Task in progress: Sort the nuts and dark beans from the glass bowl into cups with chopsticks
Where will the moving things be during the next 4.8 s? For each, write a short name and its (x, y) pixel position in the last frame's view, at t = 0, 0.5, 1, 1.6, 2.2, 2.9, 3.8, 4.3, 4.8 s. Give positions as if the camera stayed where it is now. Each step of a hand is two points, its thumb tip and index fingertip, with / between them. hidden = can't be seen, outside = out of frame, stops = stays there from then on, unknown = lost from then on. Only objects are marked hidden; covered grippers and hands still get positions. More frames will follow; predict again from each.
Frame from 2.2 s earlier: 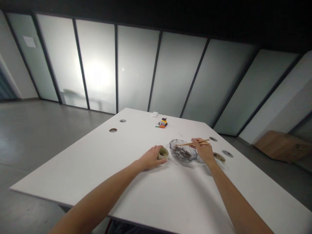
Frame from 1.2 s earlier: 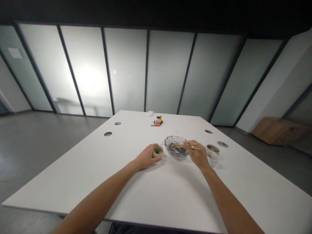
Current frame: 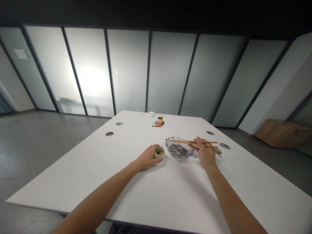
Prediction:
pair of wooden chopsticks: (193, 142) (182, 148) (191, 145) (187, 147) stops
right hand: (197, 137)/(195, 141) (186, 141)/(183, 145) (192, 139)/(190, 144) (184, 144)/(183, 148) stops

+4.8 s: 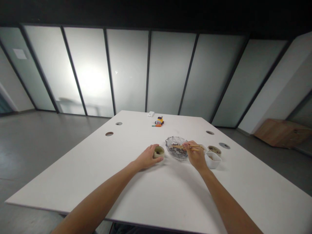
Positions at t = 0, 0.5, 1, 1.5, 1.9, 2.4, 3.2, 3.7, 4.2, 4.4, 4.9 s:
right hand: (185, 143)/(182, 148) (185, 142)/(183, 149) (187, 142)/(184, 146) (185, 143)/(183, 148) (186, 143)/(183, 147) (184, 143)/(182, 149) (184, 143)/(182, 149) (183, 144)/(182, 150) (180, 146)/(180, 152) stops

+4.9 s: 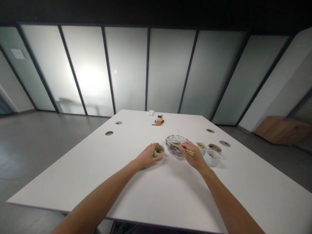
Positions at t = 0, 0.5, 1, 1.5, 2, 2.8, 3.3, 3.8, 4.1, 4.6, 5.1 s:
pair of wooden chopsticks: (183, 149) (182, 149) (183, 149) (183, 149) (184, 148) (184, 149) (189, 144) (187, 146) (187, 146) (188, 143) (190, 143)
right hand: (179, 146)/(179, 151) (178, 147)/(177, 151) (179, 146)/(179, 152) (179, 145)/(178, 151) (179, 146)/(178, 151) (179, 145)/(179, 151) (186, 141)/(186, 146) (184, 141)/(185, 145) (183, 142)/(183, 145) (186, 141)/(186, 142) (189, 139)/(188, 140)

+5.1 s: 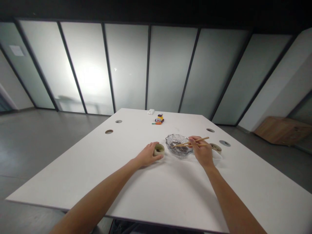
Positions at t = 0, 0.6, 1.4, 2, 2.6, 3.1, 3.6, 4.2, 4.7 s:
pair of wooden chopsticks: (191, 142) (191, 143) (187, 135) (194, 139) (191, 142) (191, 142) (190, 142) (192, 141) (189, 142)
right hand: (190, 138)/(188, 140) (192, 136)/(191, 141) (183, 129)/(185, 133) (193, 133)/(192, 137) (191, 134)/(192, 141) (191, 134)/(191, 141) (191, 134)/(191, 142) (192, 134)/(192, 140) (186, 137)/(189, 142)

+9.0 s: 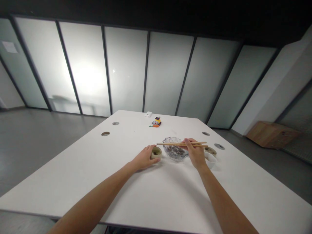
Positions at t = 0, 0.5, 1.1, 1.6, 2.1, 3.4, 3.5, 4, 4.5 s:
pair of wooden chopsticks: (182, 144) (186, 144) (182, 147) (183, 146) (184, 146) (179, 151) stops
right hand: (185, 138)/(183, 143) (186, 138)/(184, 143) (180, 142)/(180, 148) (180, 142)/(180, 146) (182, 141)/(182, 147) (174, 147)/(175, 153) (174, 147)/(174, 153) (174, 148)/(174, 154) (173, 149)/(173, 155)

